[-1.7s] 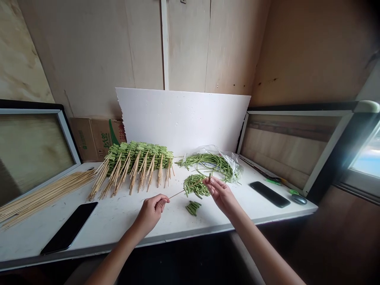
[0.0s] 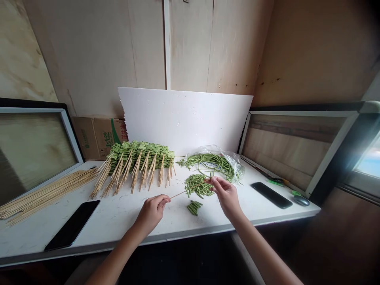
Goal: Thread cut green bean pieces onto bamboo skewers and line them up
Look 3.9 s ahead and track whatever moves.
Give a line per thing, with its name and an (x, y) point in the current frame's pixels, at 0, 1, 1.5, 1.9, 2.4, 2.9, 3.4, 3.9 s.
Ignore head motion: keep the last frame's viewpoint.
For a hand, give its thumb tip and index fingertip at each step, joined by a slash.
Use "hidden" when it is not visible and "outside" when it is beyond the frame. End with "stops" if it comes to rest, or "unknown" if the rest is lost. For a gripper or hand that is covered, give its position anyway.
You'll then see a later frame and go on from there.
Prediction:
bamboo skewer: (185, 192) (184, 196) (183, 194) (177, 187) (175, 187) (178, 188) (182, 190) (182, 191)
cut green bean piece: (188, 191) (191, 193) (189, 191) (180, 186) (178, 186) (181, 187) (185, 189) (185, 190)
cut green bean piece: (211, 178) (195, 192) (192, 191) (182, 185) (181, 184) (183, 185) hidden hidden
cut green bean piece: hidden hidden hidden hidden (198, 194) (209, 178) stops
right hand: (213, 179)/(209, 179) (199, 190)/(196, 190) (199, 189)/(198, 186) (201, 182)/(201, 182) (199, 195)/(200, 197) (210, 179)/(206, 180) stops

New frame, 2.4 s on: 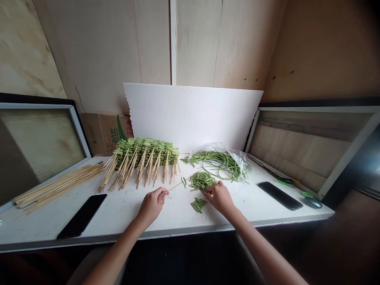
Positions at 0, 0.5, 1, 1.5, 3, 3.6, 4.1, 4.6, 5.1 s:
bamboo skewer: (180, 184) (183, 185) (187, 187) (187, 188) (184, 184) (183, 184) (188, 187) stops
cut green bean piece: (183, 183) (185, 184) (190, 186) (190, 187) hidden hidden hidden hidden hidden
cut green bean piece: (203, 192) (215, 176) (217, 175) (216, 176) hidden hidden hidden hidden hidden
cut green bean piece: hidden hidden hidden hidden hidden (205, 191) (221, 173) stops
right hand: (203, 193)/(205, 195) (216, 178)/(212, 178) (218, 176)/(213, 176) (218, 176)/(214, 177) (201, 193)/(202, 194) (204, 193)/(205, 191) (223, 176)/(220, 178) (222, 175)/(217, 177) (221, 175)/(216, 177)

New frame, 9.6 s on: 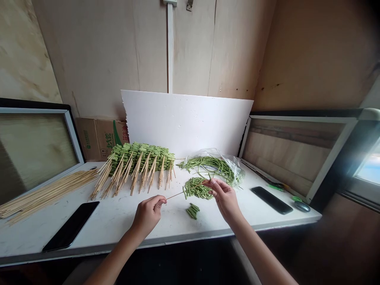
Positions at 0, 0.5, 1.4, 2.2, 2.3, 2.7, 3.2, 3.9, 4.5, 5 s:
bamboo skewer: (182, 192) (183, 194) (182, 194) (182, 195) (182, 194) (181, 196) (180, 190) (174, 186) (175, 188) (179, 190)
cut green bean piece: (210, 178) (210, 179) (208, 180) (208, 181) (207, 181) (194, 192) (188, 185) (180, 181) (182, 184) hidden
cut green bean piece: hidden hidden hidden hidden hidden hidden hidden hidden (191, 205) (205, 181)
right hand: (212, 181)/(209, 181) (212, 181)/(208, 182) (209, 184)/(205, 184) (210, 183)/(206, 183) (209, 184)/(205, 183) (196, 194)/(193, 195) (198, 189)/(195, 190) (198, 180)/(198, 182) (194, 205)/(193, 206) (207, 182)/(204, 184)

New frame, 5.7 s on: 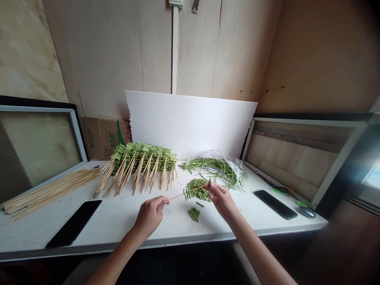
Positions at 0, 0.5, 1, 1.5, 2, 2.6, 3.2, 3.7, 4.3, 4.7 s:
cut green bean piece: (210, 183) (209, 184) (207, 184) (210, 182) (206, 185) (205, 187) (194, 195) (193, 191) hidden hidden
cut green bean piece: hidden hidden hidden hidden hidden hidden hidden hidden (200, 196) (215, 182)
left hand: (164, 201)/(169, 205) (163, 202)/(168, 207) (163, 202)/(167, 209) (166, 202)/(169, 205) (158, 209)/(168, 208) (165, 202)/(168, 207) (168, 205)/(173, 212) (169, 201)/(172, 208) stops
right hand: (212, 184)/(207, 185) (209, 185)/(206, 185) (208, 186)/(204, 186) (211, 184)/(208, 184) (207, 187)/(205, 187) (206, 188)/(204, 187) (195, 196)/(194, 198) (196, 196)/(193, 193) (200, 197)/(200, 198) (216, 183)/(210, 185)

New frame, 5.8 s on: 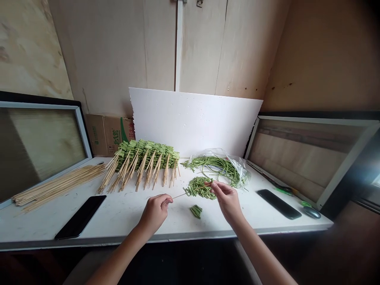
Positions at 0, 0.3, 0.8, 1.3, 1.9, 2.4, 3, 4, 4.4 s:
cut green bean piece: (212, 183) (210, 184) (199, 192) (198, 192) (197, 194) hidden hidden hidden hidden
cut green bean piece: hidden hidden hidden hidden hidden hidden (205, 192) (214, 182) (213, 183)
right hand: (212, 185)/(210, 183) (209, 186)/(207, 184) (199, 193)/(198, 193) (200, 194)/(199, 191) (198, 197)/(198, 198) (198, 201)/(198, 201) (207, 188)/(204, 191) (216, 183)/(211, 183) (214, 184)/(210, 184)

